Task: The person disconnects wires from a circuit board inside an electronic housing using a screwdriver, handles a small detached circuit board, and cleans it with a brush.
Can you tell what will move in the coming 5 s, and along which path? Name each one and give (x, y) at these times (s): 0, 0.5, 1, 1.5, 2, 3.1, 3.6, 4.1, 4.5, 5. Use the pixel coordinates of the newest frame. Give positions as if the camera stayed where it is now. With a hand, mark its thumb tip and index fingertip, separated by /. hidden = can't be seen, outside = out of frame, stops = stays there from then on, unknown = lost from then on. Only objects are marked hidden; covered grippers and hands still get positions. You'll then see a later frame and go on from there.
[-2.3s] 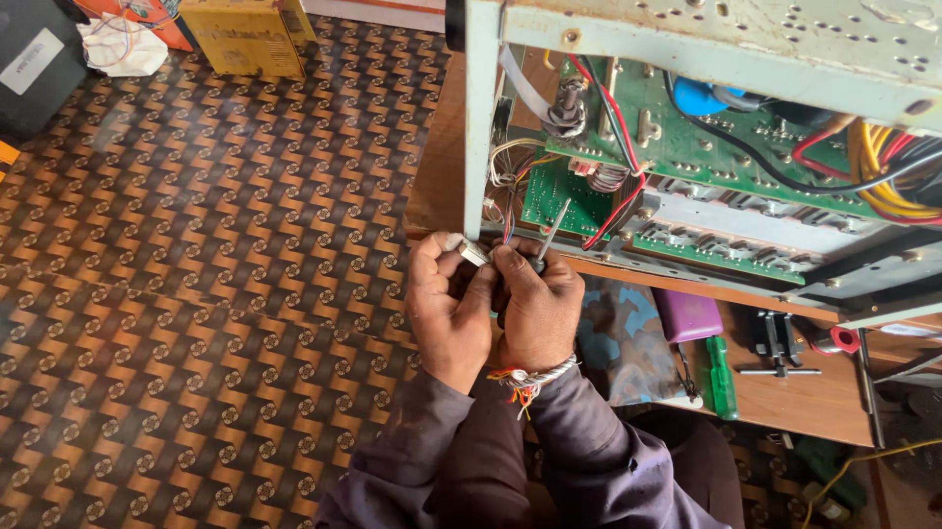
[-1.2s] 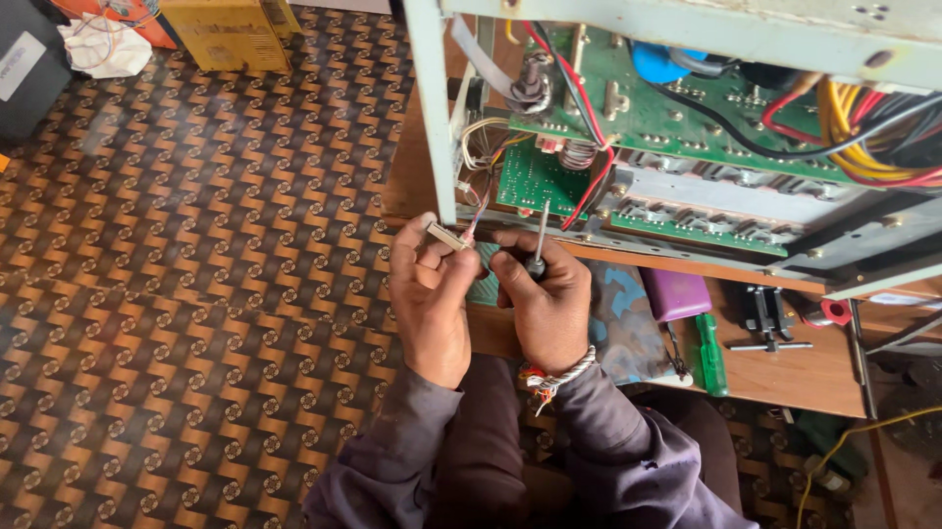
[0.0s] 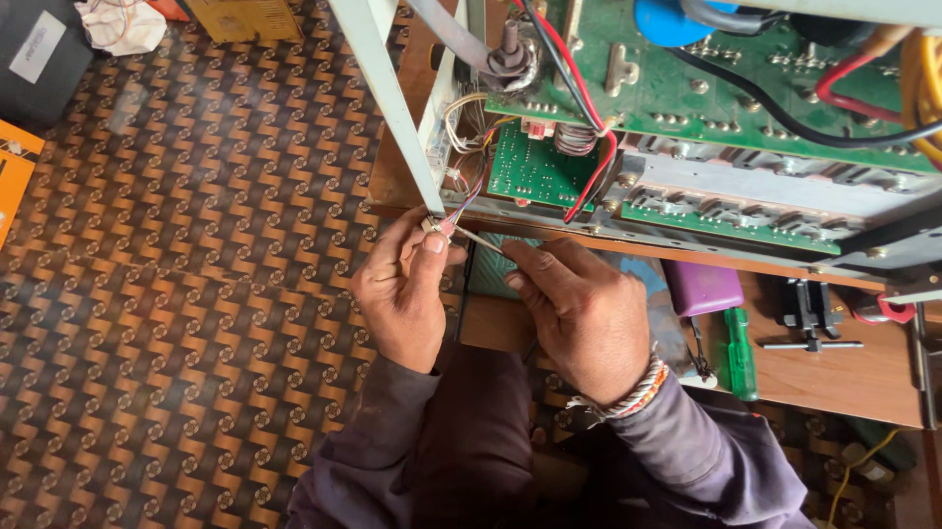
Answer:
black and yellow screwdriver: (515, 257) (506, 250) (503, 245) (512, 268) (545, 263) (572, 279) (571, 249) (566, 242) (568, 236) (555, 236)
left hand: (432, 233)/(433, 203) (439, 238)/(422, 198) (436, 237)/(424, 194) (444, 242)/(433, 204) (457, 243)/(425, 206) (465, 253)/(424, 219) (459, 246)/(430, 215) stops
right hand: (511, 278)/(510, 244) (514, 273)/(509, 238) (509, 258)/(517, 246) (519, 290)/(525, 282) (539, 280)/(543, 242) (579, 311)/(608, 276) (572, 273)/(630, 248) (575, 261)/(624, 240) (579, 235)/(620, 217) (556, 236)/(602, 216)

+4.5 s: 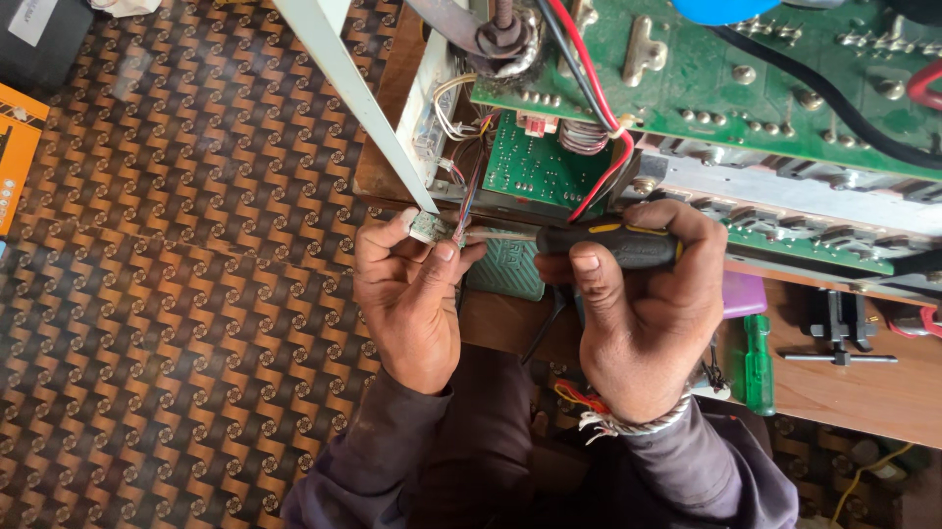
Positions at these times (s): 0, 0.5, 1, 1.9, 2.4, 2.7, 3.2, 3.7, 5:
black and yellow screwdriver: (571, 241) (556, 242) (563, 263) (558, 276) (573, 258) (569, 243) (556, 261) (551, 274) (561, 255)
right hand: (583, 242)/(634, 220) (556, 243)/(613, 218) (571, 277)/(610, 258) (570, 291)/(601, 278) (598, 262)/(635, 250) (583, 232)/(621, 223) (562, 261)/(601, 254) (563, 278)/(603, 274) (583, 255)/(600, 245)

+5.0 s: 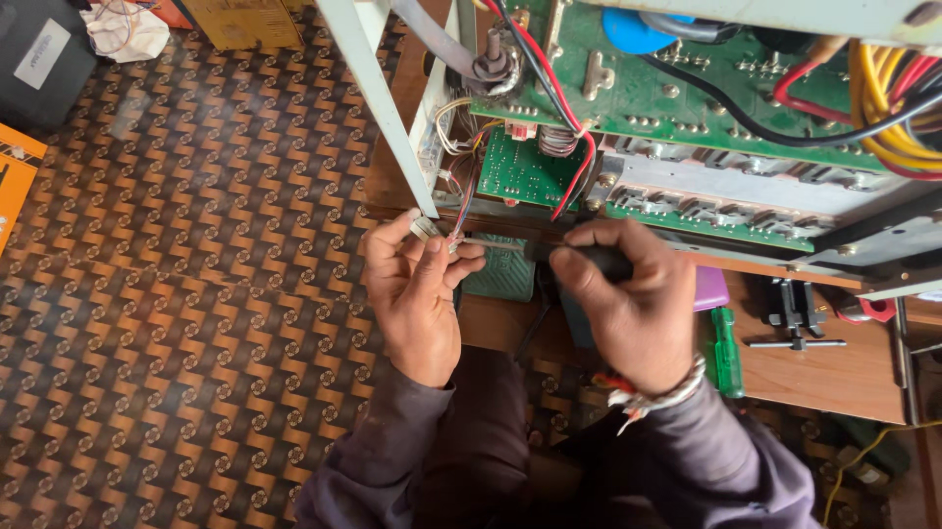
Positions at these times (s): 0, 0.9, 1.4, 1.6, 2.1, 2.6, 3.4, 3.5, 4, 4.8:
black and yellow screwdriver: (545, 253) (520, 282) (518, 296) (511, 293) (560, 299) (519, 265) (502, 267) stops
small green circuit board: (427, 229) (418, 241) (426, 238) (429, 229) (447, 224) (450, 233) stops
left hand: (433, 243)/(418, 215) (429, 247)/(403, 234) (441, 246)/(416, 233) (456, 244)/(426, 219) (463, 233)/(439, 212) (463, 243)/(441, 217) (458, 248)/(436, 222) (455, 249)/(435, 220) (469, 251)/(443, 217) (468, 248)/(442, 219)
right hand: (563, 252)/(577, 245) (530, 291)/(532, 287) (524, 315)/(527, 300) (517, 323)/(514, 312) (518, 274)/(506, 254) (492, 246)/(475, 218) (490, 248)/(471, 227) (493, 249)/(471, 226) (496, 249)/(467, 228) (497, 246)/(475, 227)

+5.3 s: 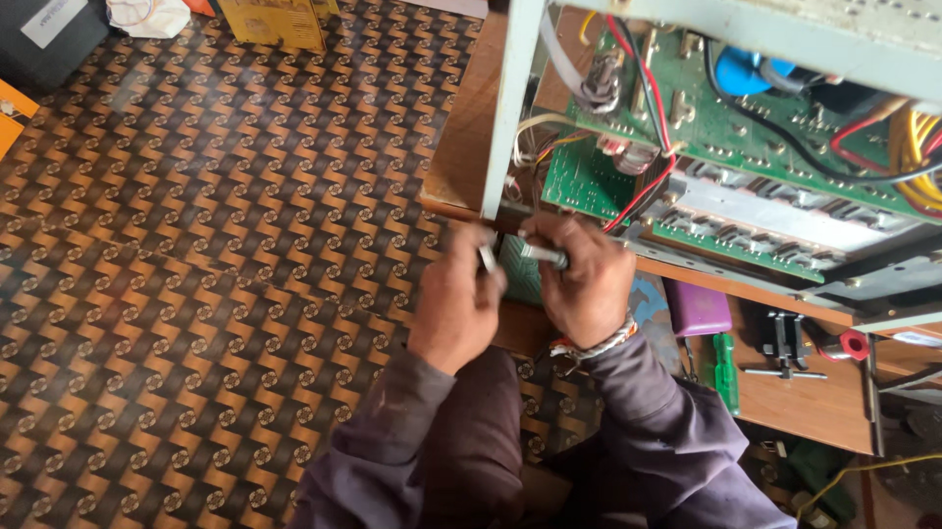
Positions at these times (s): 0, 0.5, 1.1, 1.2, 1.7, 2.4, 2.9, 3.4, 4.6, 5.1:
black and yellow screwdriver: (552, 257) (586, 309) (752, 443) (812, 461) outside outside stops
small green circuit board: (487, 257) (458, 237) (668, 365) (676, 383) (681, 422) (617, 410) (591, 425) (589, 422) hidden hidden
left hand: (497, 267)/(486, 238) (446, 250)/(441, 207) (676, 409)/(673, 327) (686, 425)/(681, 338) (687, 465)/(688, 387) (623, 445)/(625, 373) (595, 458)/(595, 391) (594, 452)/(593, 389) (521, 460)/(527, 437) unknown
right hand: (541, 245)/(530, 223) (555, 279)/(554, 253) (714, 446)/(731, 396) (779, 481)/(805, 425) outside (929, 451)/(938, 443) (841, 401)/(854, 395) (765, 430)/(775, 418) outside outside

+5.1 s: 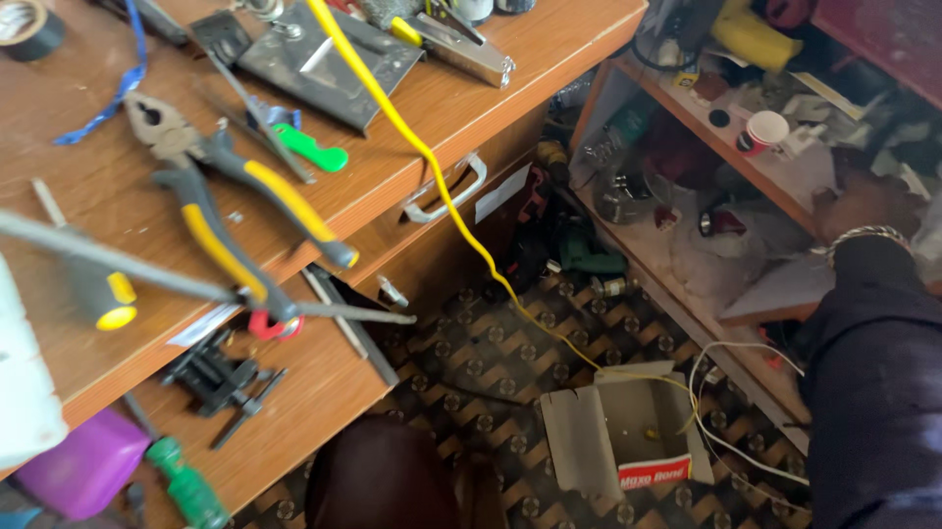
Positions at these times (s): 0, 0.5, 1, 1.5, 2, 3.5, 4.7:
small green circuit board: hidden hidden (395, 520) outside outside outside outside
long brush with black handle: hidden (821, 191) (752, 385) outside outside outside outside
right hand: (819, 194)/(846, 160) (801, 216)/(806, 213) (830, 414)/(817, 393) outside outside outside outside

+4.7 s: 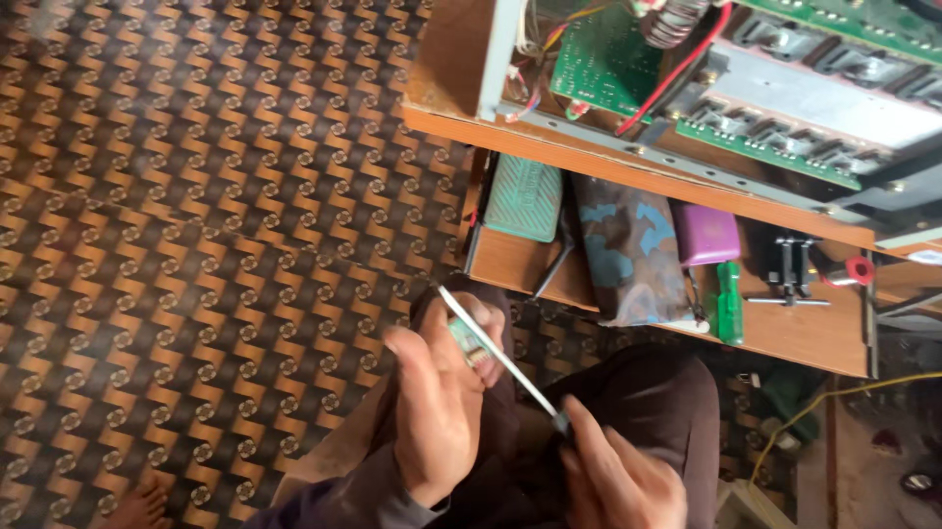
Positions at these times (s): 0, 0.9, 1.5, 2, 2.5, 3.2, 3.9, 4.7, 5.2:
small green circuit board: (468, 341) (480, 322) (487, 325) (487, 312) (483, 320) (480, 318) (476, 335) (507, 354) (471, 322)
long brush with black handle: (518, 375) (553, 399) (546, 307) (538, 369) (534, 381) (526, 400) (500, 364) (507, 359) (525, 430)
left hand: (382, 332)/(485, 318) (389, 332)/(494, 313) (406, 337)/(507, 309) (450, 295)/(483, 285) (440, 290)/(504, 276) (438, 295)/(495, 284) (432, 300)/(493, 312) (480, 306)/(526, 339) (424, 294)/(480, 314)
right hand: (575, 445)/(577, 400) (600, 456)/(594, 411) (593, 404)/(599, 351) (578, 448)/(580, 399) (576, 466)/(578, 416) (582, 475)/(577, 433) (563, 445)/(570, 398) (570, 445)/(575, 393) (571, 477)/(557, 433)

